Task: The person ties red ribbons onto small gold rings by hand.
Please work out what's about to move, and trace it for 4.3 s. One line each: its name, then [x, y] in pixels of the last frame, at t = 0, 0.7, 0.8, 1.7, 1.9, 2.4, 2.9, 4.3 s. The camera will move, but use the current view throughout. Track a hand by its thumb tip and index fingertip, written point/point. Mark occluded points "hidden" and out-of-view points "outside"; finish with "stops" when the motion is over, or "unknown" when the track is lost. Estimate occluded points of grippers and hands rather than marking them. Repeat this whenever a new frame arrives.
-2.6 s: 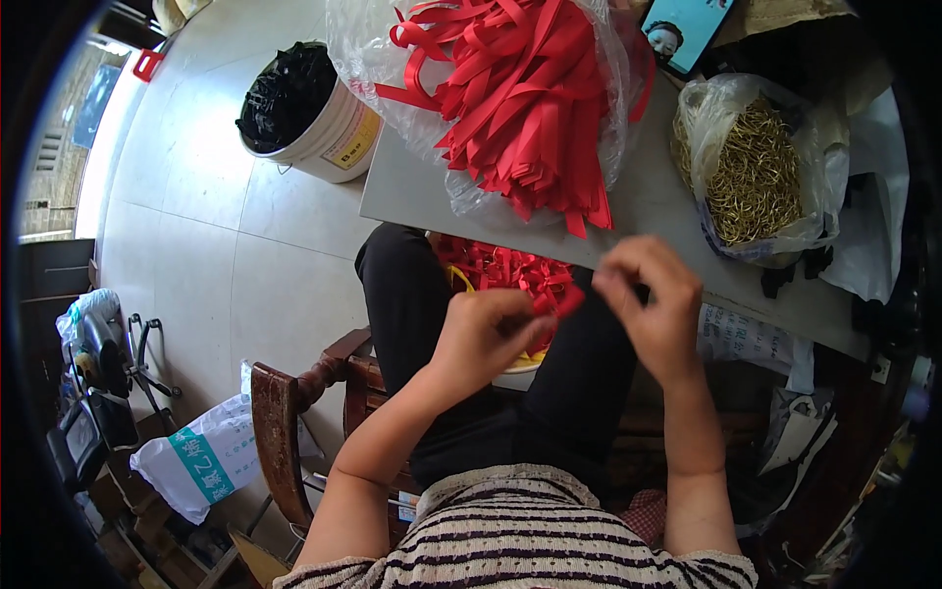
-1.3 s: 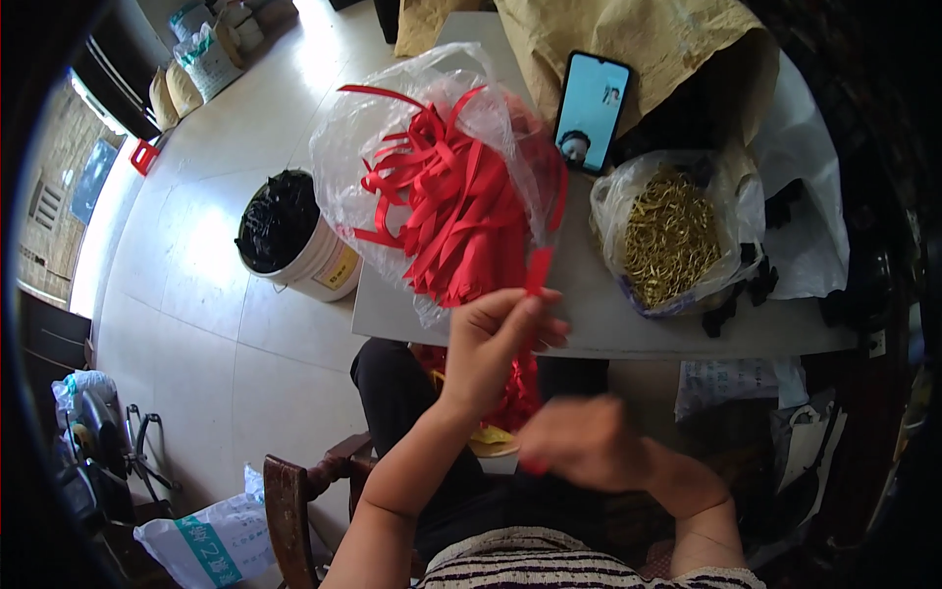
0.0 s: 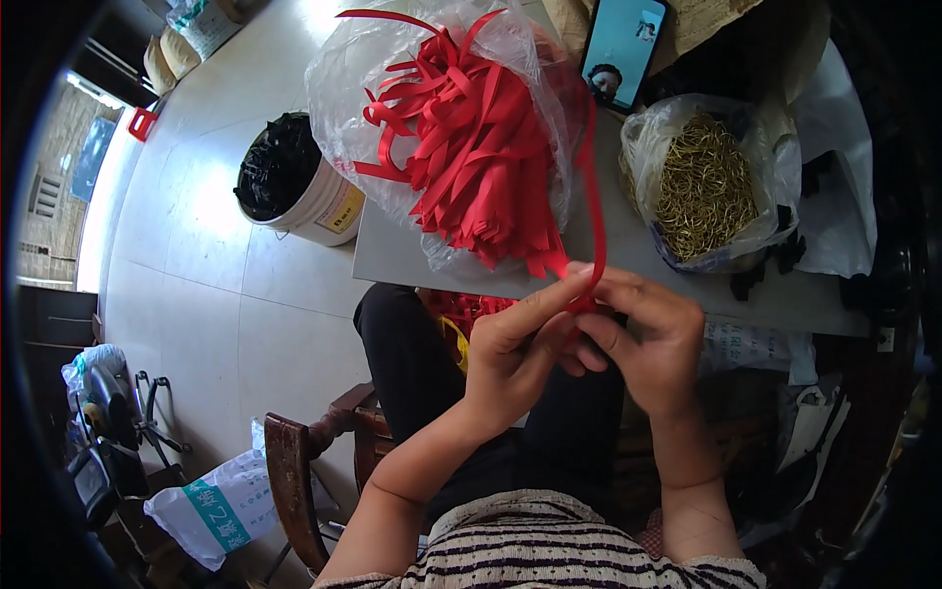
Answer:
red ribbon strip: [586, 294] [582, 338] [595, 328] [583, 350] [566, 346] [566, 348] [596, 363] [659, 245]
left hand: [570, 321]/[584, 263] [579, 342]/[581, 328] [576, 336]/[579, 322] [580, 364]/[587, 332] [571, 356]/[568, 333] [566, 350]/[567, 338] [592, 367]/[596, 353] [662, 247]/[663, 239]
right hand: [580, 317]/[584, 286] [592, 338]/[592, 324] [594, 341]/[592, 324] [599, 335]/[598, 319] [600, 356]/[602, 342] [704, 204]/[710, 200] [678, 196]/[685, 195] [694, 217]/[682, 218]

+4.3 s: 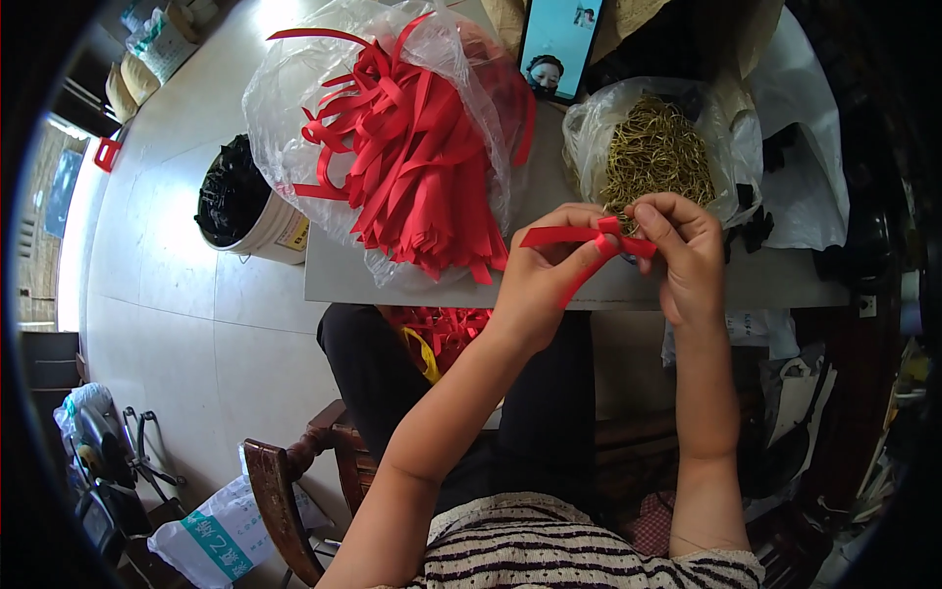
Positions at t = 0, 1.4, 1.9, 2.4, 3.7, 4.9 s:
red ribbon strip: [606, 239] [534, 364] [529, 453] [519, 423] [526, 429] [530, 445]
small gold ring: [629, 224] [534, 343] [530, 439] [524, 409] [521, 418] [528, 438]
left hand: [609, 241]/[611, 231] [527, 367]/[524, 350] [530, 463]/[531, 440] [510, 431]/[502, 419] [508, 426]/[506, 429] [509, 458]/[502, 456]
right hand: [643, 206]/[630, 207] [557, 376]/[551, 363] [534, 445]/[543, 440] [531, 418]/[536, 407] [531, 415]/[542, 415] [542, 439]/[557, 434]

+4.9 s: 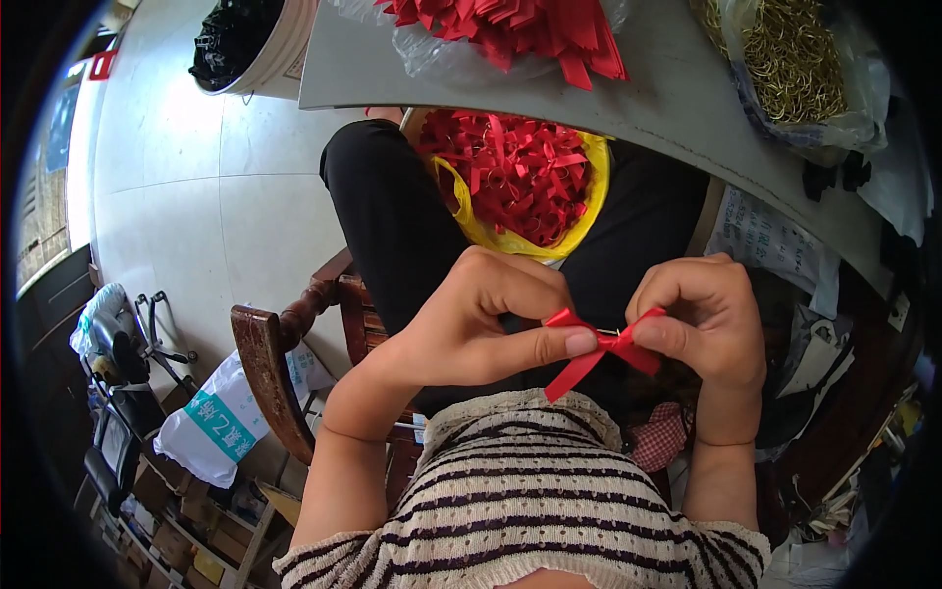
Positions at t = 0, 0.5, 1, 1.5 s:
red ribbon strip: [609, 343] [569, 339] [569, 377] [510, 324]
small gold ring: [608, 331] [561, 324] [528, 319] [504, 315]
left hand: [578, 358]/[563, 351] [577, 351]/[578, 338] [566, 380]/[548, 384] [506, 333]/[494, 332]
right hand: [630, 339]/[646, 334] [577, 342]/[585, 331] [584, 370]/[593, 364] [559, 227]/[559, 225]

